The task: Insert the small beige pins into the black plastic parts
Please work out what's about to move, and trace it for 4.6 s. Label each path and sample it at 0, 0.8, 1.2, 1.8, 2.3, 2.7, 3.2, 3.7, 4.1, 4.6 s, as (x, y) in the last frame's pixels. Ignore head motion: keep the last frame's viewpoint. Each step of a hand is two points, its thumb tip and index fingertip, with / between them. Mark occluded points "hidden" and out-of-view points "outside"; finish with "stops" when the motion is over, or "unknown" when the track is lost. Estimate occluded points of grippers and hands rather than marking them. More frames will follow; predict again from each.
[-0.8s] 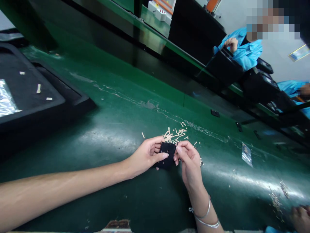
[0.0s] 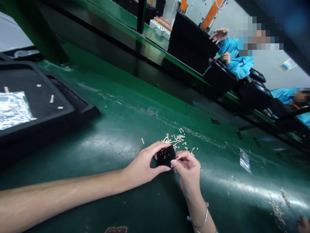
black plastic part: (166, 157) (165, 156) (163, 161) (159, 155) (163, 128) (165, 92) (171, 93) stops
left hand: (169, 168)/(171, 146) (163, 160)/(176, 149) (162, 161)/(178, 152) (166, 163)/(175, 148) (161, 131)/(162, 138) (164, 95)/(162, 91) (168, 139)/(172, 141) (169, 150)/(170, 152) (170, 151)/(164, 161) (171, 152)/(166, 160)
right hand: (171, 160)/(175, 160) (170, 168)/(174, 166) (174, 167)/(177, 170) (169, 166)/(174, 163) (190, 147)/(188, 149) (190, 150)/(188, 150) (189, 172)/(186, 170) (181, 167)/(181, 168) (172, 154)/(170, 156) (173, 156)/(172, 154)

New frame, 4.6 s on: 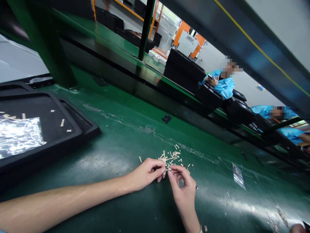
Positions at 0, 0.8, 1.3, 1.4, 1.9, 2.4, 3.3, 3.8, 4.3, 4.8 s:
left hand: (168, 170)/(162, 178) (168, 169)/(164, 177) (163, 170)/(166, 175) (163, 170)/(165, 175) (163, 170)/(165, 175) (164, 170)/(165, 177) (162, 171)/(162, 177) (163, 171)/(162, 178) (163, 164)/(166, 169) (163, 168)/(163, 177)
right hand: (169, 174)/(168, 172) (171, 175)/(167, 173) (171, 174)/(167, 172) (170, 174)/(167, 172) (169, 175)/(165, 173) (169, 174)/(166, 173) (168, 174)/(164, 174) (169, 174)/(166, 176) (182, 169)/(179, 166) (169, 174)/(166, 171)

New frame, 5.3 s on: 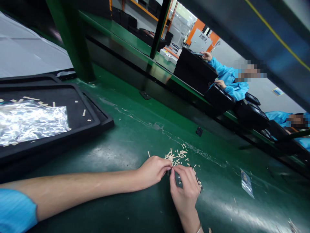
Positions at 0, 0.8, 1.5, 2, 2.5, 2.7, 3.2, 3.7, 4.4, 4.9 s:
black plastic part: (145, 95) (145, 95) (145, 95) (145, 95) (161, 103) (178, 117) (181, 172) (179, 170) stops
small beige pin: (172, 166) (171, 172) (171, 174) hidden hidden hidden hidden hidden hidden hidden
left hand: (168, 167)/(169, 175) (174, 170)/(167, 173) (172, 173)/(165, 176) (162, 116)/(169, 113) (161, 102)/(159, 102) (172, 119)/(168, 118) (176, 170)/(169, 164) (173, 172)/(169, 166) stops
right hand: (176, 172)/(172, 171) (176, 177)/(174, 175) (175, 178)/(173, 178) (179, 175)/(178, 179) unknown

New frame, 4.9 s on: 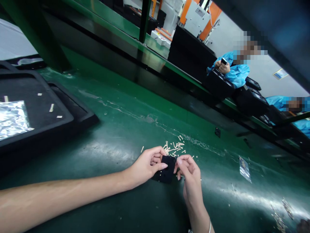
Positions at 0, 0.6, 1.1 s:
left hand: (167, 166)/(165, 161) (171, 174)/(174, 158) (168, 174)/(177, 152)
right hand: (178, 159)/(177, 162) (178, 168)/(180, 169) (175, 170)/(178, 170)

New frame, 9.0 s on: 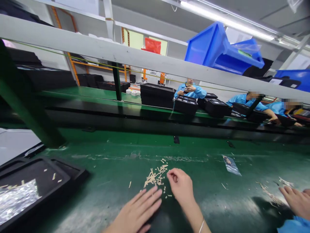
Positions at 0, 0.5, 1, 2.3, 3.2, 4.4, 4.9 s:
left hand: (150, 223)/(164, 202) (165, 171)/(170, 161) (147, 166)/(155, 165) (144, 175)/(144, 182) (149, 184)/(147, 192) (148, 178)/(149, 186) (149, 181)/(153, 185)
right hand: (170, 177)/(168, 180) (174, 175)/(172, 174) (177, 177)/(174, 179) (172, 174)/(171, 178) (151, 185)/(152, 187) (171, 184)/(173, 188) (159, 178)/(158, 182)

